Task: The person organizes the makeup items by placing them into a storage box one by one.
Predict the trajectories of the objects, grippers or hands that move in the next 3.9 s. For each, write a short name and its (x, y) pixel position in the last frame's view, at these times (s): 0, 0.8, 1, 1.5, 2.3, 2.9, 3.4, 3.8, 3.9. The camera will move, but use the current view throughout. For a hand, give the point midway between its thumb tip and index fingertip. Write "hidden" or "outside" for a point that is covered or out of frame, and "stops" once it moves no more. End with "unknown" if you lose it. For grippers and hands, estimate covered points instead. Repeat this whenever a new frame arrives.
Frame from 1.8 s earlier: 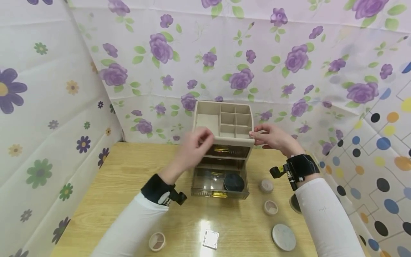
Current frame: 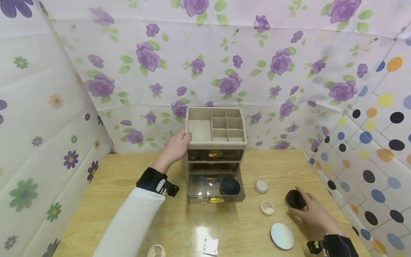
round black compact: (295, 199) (295, 200) (296, 199) (294, 195) (262, 182) (229, 183) (209, 181) (201, 181) (199, 182)
right hand: (287, 195) (282, 193) (285, 192) (283, 189) (250, 177) (218, 178) (197, 179) (190, 180) (189, 180)

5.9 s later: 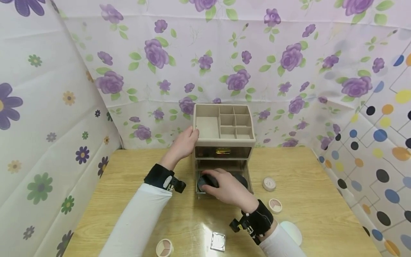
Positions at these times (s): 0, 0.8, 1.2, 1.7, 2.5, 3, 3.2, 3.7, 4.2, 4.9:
round silver compact: (290, 233) (290, 233) (289, 233) (288, 233) (288, 227) (282, 211) (275, 204) (256, 185) (244, 182) (234, 178)
right hand: (201, 177) (278, 191) (280, 223) (277, 230) (277, 222) (269, 206) (264, 198) (247, 182) (235, 179) (225, 174)

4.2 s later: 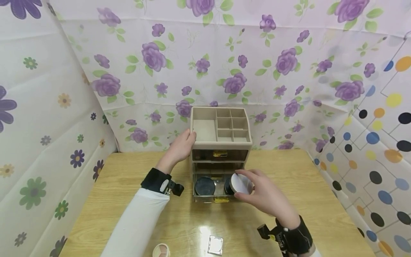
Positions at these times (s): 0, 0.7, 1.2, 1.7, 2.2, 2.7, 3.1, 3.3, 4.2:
round silver compact: (241, 184) (231, 180) (225, 177) (222, 175) (219, 173) stops
right hand: (232, 181) (222, 177) (217, 176) (215, 174) (211, 172) (212, 171) (226, 178) (231, 183) (216, 207)

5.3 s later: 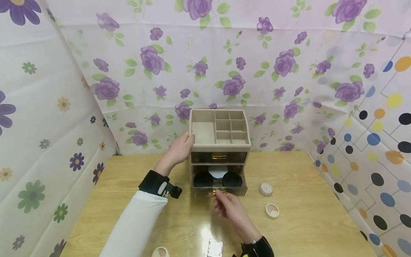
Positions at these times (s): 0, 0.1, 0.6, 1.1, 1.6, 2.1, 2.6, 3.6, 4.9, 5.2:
clear drawer with gold handle: (218, 181) (218, 178) (217, 172) stops
clear divided drawer with gold handle: hidden hidden (216, 181) (216, 181) (215, 181) (215, 183) (217, 192) (217, 198) stops
right hand: (211, 191) (210, 187) (209, 171) (210, 173) (213, 180) (214, 185) (215, 199) (223, 213) (263, 207) (263, 206)

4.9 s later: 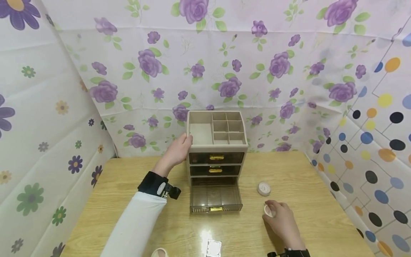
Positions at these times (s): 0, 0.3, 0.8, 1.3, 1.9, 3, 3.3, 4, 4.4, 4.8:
small cream concealer pot: (270, 210) (269, 210) (269, 206) (263, 199) (243, 193) (218, 192) (212, 193) (204, 197) (201, 198) (200, 199)
right hand: (261, 207) (260, 206) (259, 199) (253, 193) (236, 188) (212, 189) (205, 190) (197, 193) (194, 196) (193, 196)

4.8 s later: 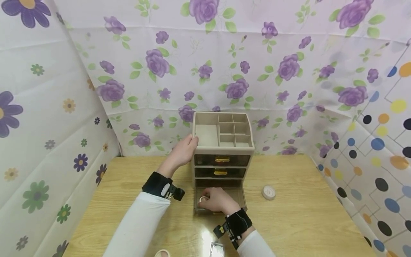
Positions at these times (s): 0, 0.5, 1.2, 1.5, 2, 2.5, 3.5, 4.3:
right hand: (197, 198) (196, 199) (198, 197) (203, 195) (238, 188) (265, 185) (261, 186) (261, 188)

